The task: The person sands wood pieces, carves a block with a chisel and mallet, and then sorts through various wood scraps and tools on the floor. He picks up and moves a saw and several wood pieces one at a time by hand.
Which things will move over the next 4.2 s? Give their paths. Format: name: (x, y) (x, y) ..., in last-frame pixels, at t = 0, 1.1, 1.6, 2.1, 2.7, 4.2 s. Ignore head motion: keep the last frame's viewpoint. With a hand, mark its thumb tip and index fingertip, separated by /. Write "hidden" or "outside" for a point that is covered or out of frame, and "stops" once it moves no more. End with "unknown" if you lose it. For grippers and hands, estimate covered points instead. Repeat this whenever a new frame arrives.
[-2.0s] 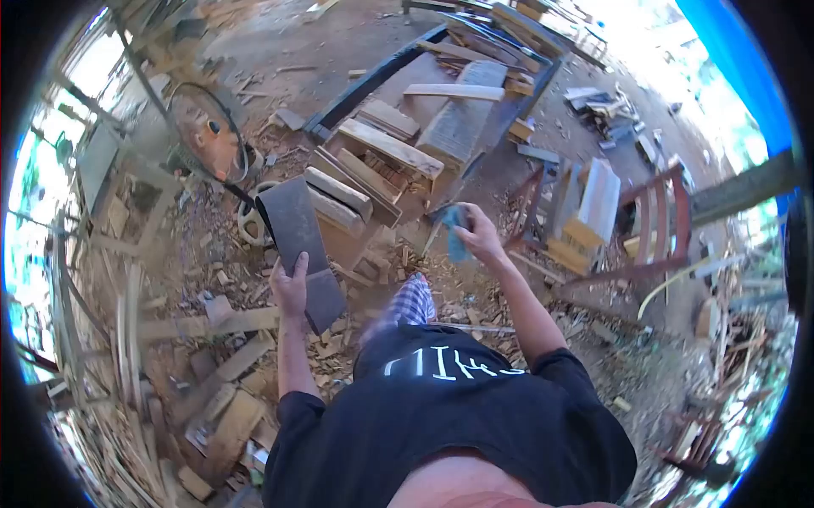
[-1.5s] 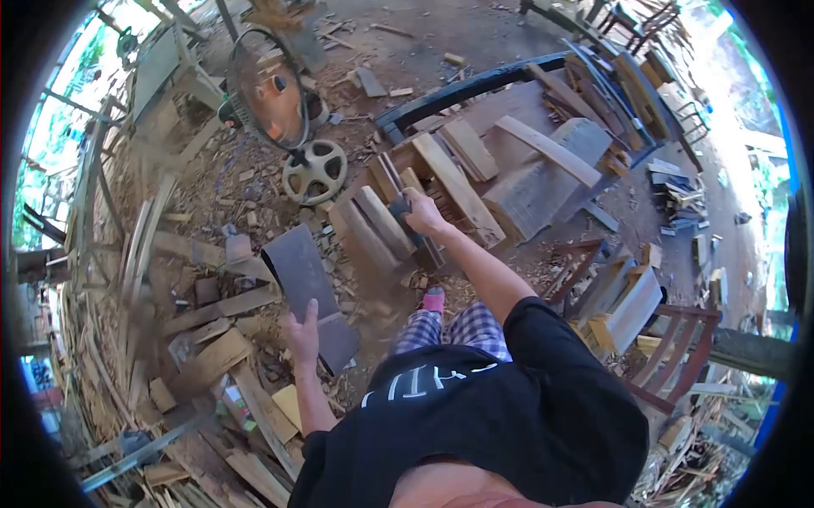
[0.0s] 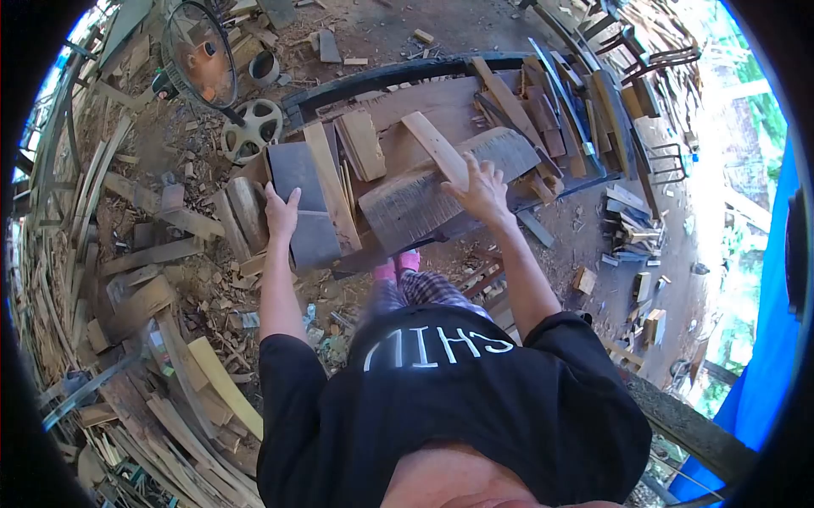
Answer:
flat reddish wooden slat: (439, 151) (427, 170) (458, 181) (460, 180) (453, 181) (468, 176)
wooden-handled knife: hidden (542, 139) (539, 126) (558, 153) (552, 161) (545, 172)
left hand: (298, 190)/(271, 182) (447, 146)/(444, 153) (500, 170)/(489, 146) (505, 170)/(497, 143) (523, 144)/(512, 133) (519, 139)/(511, 134)
right hand: (448, 187)/(468, 154) (499, 213)/(500, 185) (549, 162)/(553, 146) (561, 162)/(562, 158) (558, 189)/(559, 190) (556, 200)/(558, 199)

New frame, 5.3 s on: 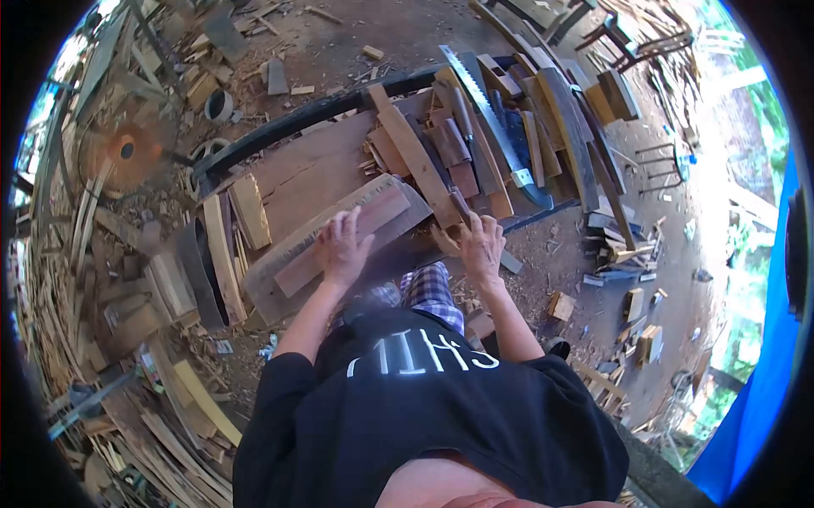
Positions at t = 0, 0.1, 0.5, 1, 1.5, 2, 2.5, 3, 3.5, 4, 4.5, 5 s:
wooden block wrapped in sandpaper: (453, 152) (453, 152) (453, 152) (453, 152) (453, 152) (453, 152) (453, 152) (452, 149) (469, 150) (449, 188) (456, 204) (439, 212)
dark-handled chisel: (462, 116) (462, 116) (462, 116) (462, 116) (462, 116) (461, 112) (513, 118) stops
left hand: (371, 240)/(358, 209) (349, 255)/(331, 226) (327, 277)/(306, 254) (355, 276)/(326, 262) (375, 264)/(331, 255) (394, 272)/(348, 260) (396, 267)/(350, 260) (400, 266)/(353, 263) (409, 222)/(377, 211) (433, 177)/(433, 165) (434, 186)/(429, 181) (419, 210)/(418, 190)
right hand: (466, 234)/(473, 212) (462, 241)/(466, 222) (399, 250)/(392, 232) (435, 257)/(437, 252) (478, 175)/(481, 174) (460, 129)/(473, 125) (515, 132)/(526, 129) (442, 155)/(465, 134) (474, 143)/(467, 145) (463, 171)/(438, 173) (463, 180)/(440, 207) (447, 189)/(426, 213)

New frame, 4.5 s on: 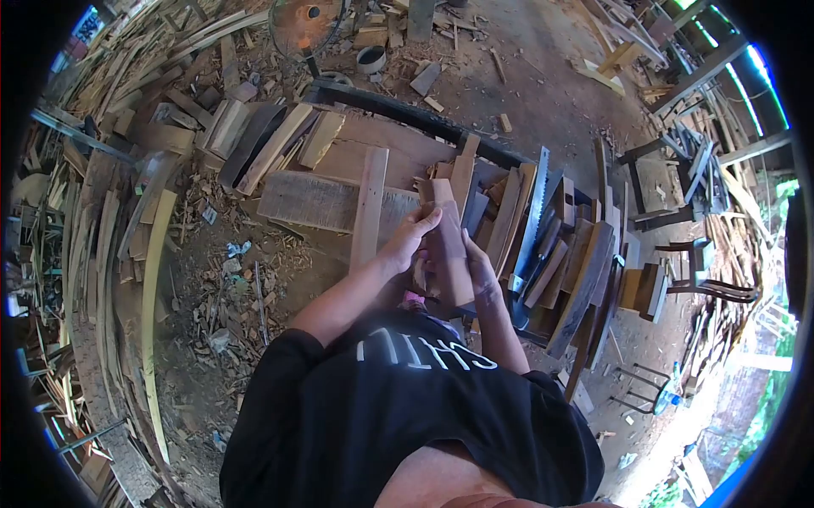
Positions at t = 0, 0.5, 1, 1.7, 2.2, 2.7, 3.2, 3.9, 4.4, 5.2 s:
flat reddish wooden slat: (369, 211) (369, 211) (369, 211) (367, 210) (371, 207) (368, 206) (369, 207) (385, 209) (386, 235) (383, 224)
wooden block wrapped in sandpaper: (446, 241) (430, 235) (397, 227) (396, 249) (387, 215) (394, 166) (385, 131) (425, 254) (418, 267) (400, 212)
left hand: (440, 211)/(442, 212) (416, 214)/(430, 209) (396, 206)/(403, 200) (364, 202)/(357, 179) (369, 189)/(361, 167) (369, 190)/(362, 166) (371, 190)/(363, 168) (374, 244)/(367, 199) (349, 264)/(354, 243) (340, 260)/(354, 231)
right hand: (465, 230)/(434, 235) (450, 227)/(421, 229) (395, 230)/(400, 220) (389, 247)/(412, 251) (377, 222)/(406, 217) (383, 167)/(409, 162) (378, 137)/(396, 128) (417, 247)/(434, 254) (417, 257)/(425, 263) (392, 222)/(411, 212)

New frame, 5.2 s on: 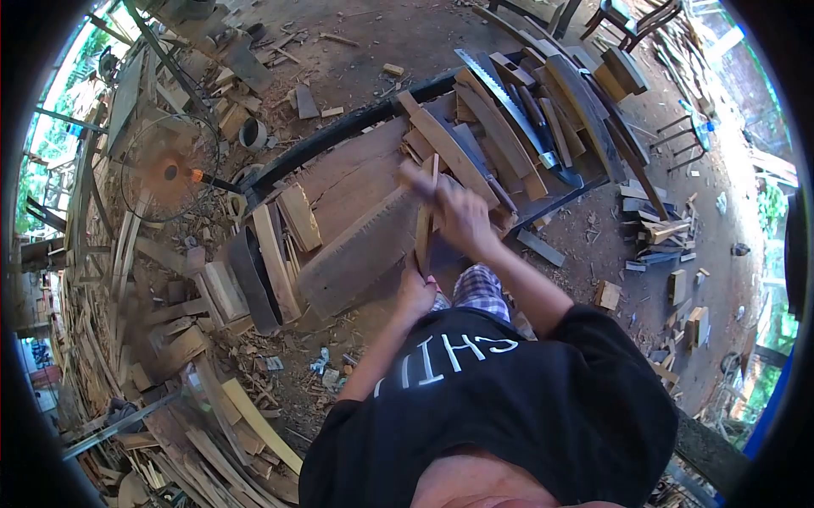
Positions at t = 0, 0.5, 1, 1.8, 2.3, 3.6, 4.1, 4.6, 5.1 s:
flat reddish wooden slat: (426, 218) (416, 219) (417, 215) (419, 210) (419, 213) (414, 226) (380, 220) (426, 217) (424, 228)
wooden block wrapped in sandpaper: (435, 194) (424, 158) (407, 142) (409, 212) (403, 180) (423, 129) (474, 197) (505, 216) (439, 235)
left hand: (427, 279)/(412, 247) (426, 273)/(407, 243) (431, 278)/(416, 253) (436, 268)/(422, 244) (434, 271)/(417, 251) (419, 283)/(414, 269) (324, 230)/(335, 222) (424, 210)/(435, 217) (414, 239)/(434, 255)
right hand: (437, 208)/(443, 186) (423, 166)/(432, 150) (410, 157)/(413, 135) (422, 219)/(414, 196) (413, 186)/(408, 166) (419, 135)/(412, 123) (468, 193)/(463, 177) (502, 216)/(494, 201) (433, 256)/(444, 232)

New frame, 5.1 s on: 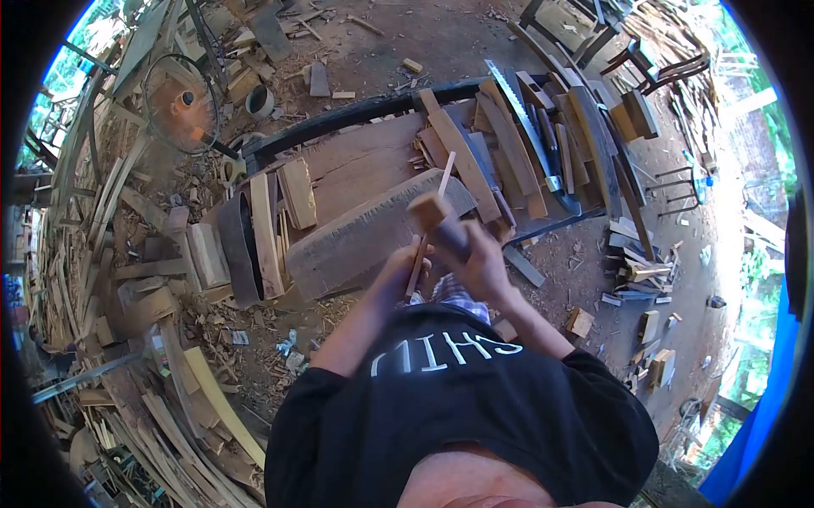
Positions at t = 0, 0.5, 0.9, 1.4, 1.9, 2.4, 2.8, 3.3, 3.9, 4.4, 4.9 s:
flat reddish wooden slat: (430, 226) (431, 229) (429, 239) (433, 222) (443, 223) (425, 243) (397, 228) (366, 233) (363, 236) hidden hidden
wooden block wrapped in sandpaper: (449, 235) (429, 228) (445, 164) (493, 135) (498, 184) (477, 164) (497, 200) (448, 175) (361, 181) (371, 178) (371, 178)
left hand: (418, 235)/(434, 255) (414, 239)/(427, 259) (415, 246)/(426, 267) (430, 253)/(424, 248) (424, 238)/(434, 258) (408, 253)/(414, 277) (382, 251)/(377, 256) (358, 283)/(338, 254) (339, 284)/(322, 253) (338, 207)/(338, 204) (482, 154)/(486, 150)
right hand: (439, 255)/(454, 233) (432, 240)/(438, 220) (444, 175)/(458, 169) (484, 137)/(499, 131) (489, 175)/(497, 175) (469, 169)/(484, 165) (484, 191)/(504, 193) (434, 176)/(456, 166) (367, 189)/(360, 168) (198, 379)/(167, 377) (190, 415)/(161, 415)

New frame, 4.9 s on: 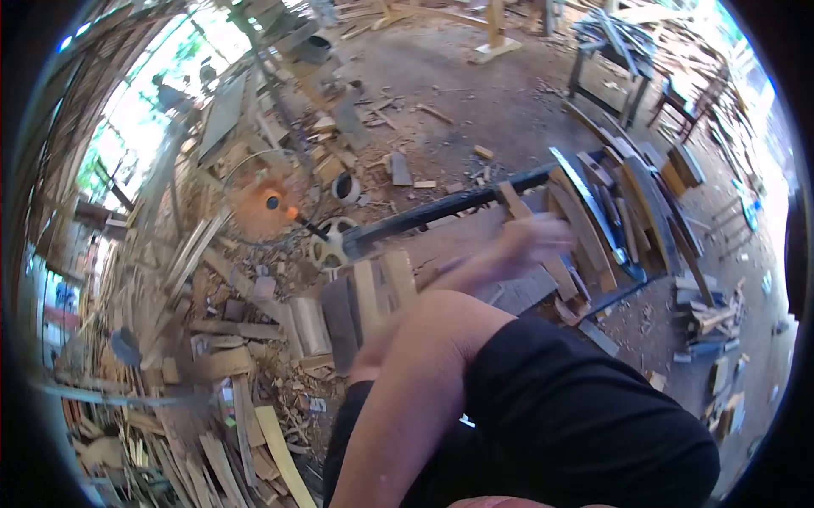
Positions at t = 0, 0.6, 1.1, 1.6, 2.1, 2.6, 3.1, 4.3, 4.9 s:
flat reddish wooden slat: hidden hidden hidden (497, 294) (480, 306) (485, 305) (474, 311) (467, 315) (503, 300)
left hand: (564, 250)/(566, 246) (711, 337)/(713, 320) (669, 256)/(682, 246) (495, 289)/(495, 276) (492, 316)/(489, 300) (506, 319)/(504, 304) (487, 340)/(482, 307) (435, 362)/(438, 330) (473, 335)/(468, 320)
right hand: (326, 449)/(291, 448) (374, 475)/(334, 484) (448, 410)/(394, 407) (544, 391)/(497, 390) (567, 440)/(528, 449) (615, 386)/(581, 383) (624, 384)/(586, 392) (572, 270)/(576, 262) (622, 246)/(629, 241)

